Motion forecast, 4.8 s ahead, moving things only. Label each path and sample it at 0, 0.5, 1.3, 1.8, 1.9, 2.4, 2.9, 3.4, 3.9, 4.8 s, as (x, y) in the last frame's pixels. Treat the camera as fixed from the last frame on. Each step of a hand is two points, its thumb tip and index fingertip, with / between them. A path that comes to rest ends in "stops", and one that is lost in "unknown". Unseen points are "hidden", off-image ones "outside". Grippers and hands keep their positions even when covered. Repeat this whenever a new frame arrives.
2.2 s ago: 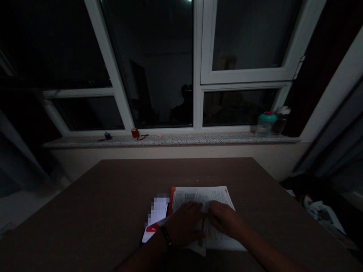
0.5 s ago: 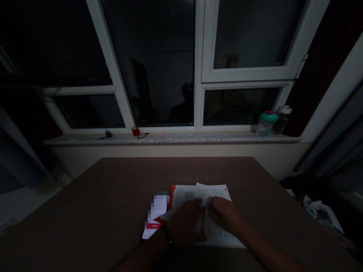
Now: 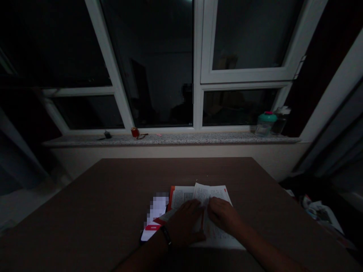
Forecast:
left hand: (206, 243)/(206, 210) (204, 234)/(207, 211) (195, 223)/(204, 206) (199, 227)/(204, 207) stops
right hand: (211, 211)/(211, 216) (212, 210)/(211, 215) (211, 210)/(213, 214) (212, 211)/(214, 214) (211, 211)/(213, 214) (213, 217)/(216, 220) (215, 231)/(221, 232) (211, 219)/(213, 221) (213, 217)/(214, 219) (212, 222)/(215, 227)

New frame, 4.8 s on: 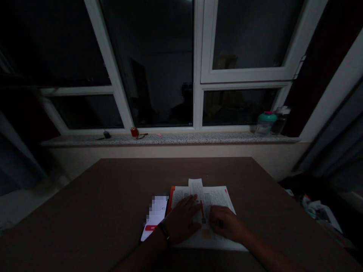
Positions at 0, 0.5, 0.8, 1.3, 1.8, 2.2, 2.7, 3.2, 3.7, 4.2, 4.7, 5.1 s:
loose printed page with red border: (191, 214) (192, 215) (190, 216) (190, 215) (190, 216) (189, 216) (189, 219) (189, 220) (189, 220) (188, 223) (187, 224) (187, 227)
left hand: (199, 229)/(204, 206) (199, 231)/(203, 208) (203, 232)/(203, 211) (205, 234)/(205, 210) (204, 230)/(206, 213) (204, 233)/(207, 212) (201, 225)/(205, 213) (201, 228)/(206, 213) (201, 227)/(206, 213) (201, 227)/(205, 219) (201, 230)/(207, 215) (204, 232)/(206, 218)
right hand: (213, 223)/(215, 228) (212, 216)/(213, 221) (211, 226)/(213, 233) (208, 223)/(212, 231) (209, 225)/(210, 230) (209, 217)/(211, 223) (210, 226)/(211, 231) (210, 216)/(210, 221) (211, 212)/(211, 218) (209, 224)/(210, 228) (211, 215)/(210, 220) (210, 215)/(211, 221)

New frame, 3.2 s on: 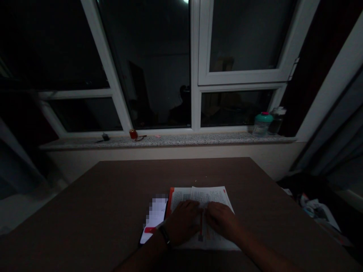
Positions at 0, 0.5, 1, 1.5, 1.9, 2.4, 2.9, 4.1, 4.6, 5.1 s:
loose printed page with red border: (188, 221) (188, 220) (187, 223) (186, 225) (186, 227) (185, 232) (186, 237) (185, 232) (184, 227) (184, 228)
left hand: (199, 228)/(205, 213) (200, 227)/(205, 213) (199, 227)/(203, 219) (200, 230)/(206, 214) (203, 232)/(205, 218) (202, 233)/(204, 221) (204, 241)/(206, 217) (201, 230)/(202, 213) (197, 220)/(192, 196) (196, 220)/(204, 213)
right hand: (209, 216)/(209, 220) (210, 212)/(209, 218) (208, 223)/(209, 228) (209, 215)/(209, 220) (209, 214)/(210, 220) (208, 225)/(210, 230) (209, 218)/(210, 223) (216, 205)/(214, 207) (214, 207)/(208, 207) (213, 208)/(206, 202)

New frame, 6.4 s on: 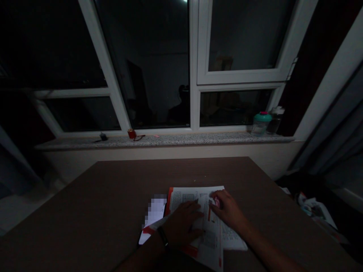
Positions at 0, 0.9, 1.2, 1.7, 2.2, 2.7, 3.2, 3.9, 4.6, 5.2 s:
loose printed page with red border: (193, 232) (202, 241) (202, 244) (201, 244) (200, 249) (200, 249) (200, 251) stops
small pink stationery tool: (217, 202) (211, 207) (212, 207) (213, 209) (214, 208) (215, 208) hidden hidden hidden hidden
left hand: (203, 236)/(205, 217) (199, 228)/(203, 214) (201, 231)/(204, 214) (200, 230)/(202, 207) (204, 239)/(205, 215) (204, 237)/(206, 213) (198, 221)/(201, 215) (197, 214)/(200, 216) (199, 211)/(199, 216) (197, 211)/(199, 214)
right hand: (213, 204)/(211, 199) (210, 216)/(203, 205) (209, 212)/(204, 202) (212, 215)/(204, 205) (216, 206)/(209, 208) (210, 211)/(210, 212) (209, 213)/(207, 212) (205, 216)/(201, 215) stops

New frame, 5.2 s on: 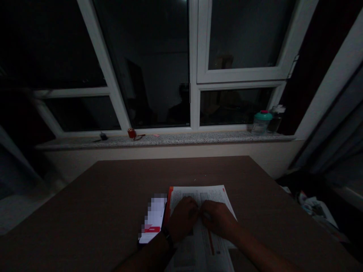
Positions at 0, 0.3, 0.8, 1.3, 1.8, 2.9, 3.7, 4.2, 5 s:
loose printed page with red border: (198, 252) (199, 252) (198, 254) (197, 253) (197, 247) (197, 235) (198, 232) stops
left hand: (197, 210)/(199, 214) (198, 211)/(199, 215) (199, 215)/(200, 218) (198, 214)/(199, 217) (195, 210)/(196, 213) (196, 227)/(202, 212) (196, 223)/(199, 202) stops
right hand: (206, 218)/(200, 216) (205, 217)/(201, 216) (206, 220)/(203, 221) (205, 220)/(201, 220) (206, 205)/(205, 202) (211, 202)/(206, 201) (206, 213)/(199, 198) stops

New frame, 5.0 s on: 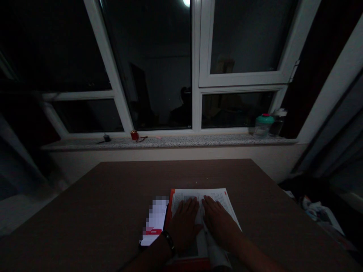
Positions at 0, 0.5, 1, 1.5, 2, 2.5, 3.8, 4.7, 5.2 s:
loose printed page with red border: (199, 233) (199, 233) (199, 227) (199, 227) (200, 226) (200, 226) (200, 222) (202, 218) (203, 218)
right hand: (207, 217)/(202, 202) (207, 216)/(202, 202) (211, 212)/(203, 203) (208, 219)/(201, 201) (207, 218)/(202, 202) (208, 218)/(202, 202) (209, 215)/(204, 201) (209, 215)/(206, 199) (211, 214)/(208, 198)

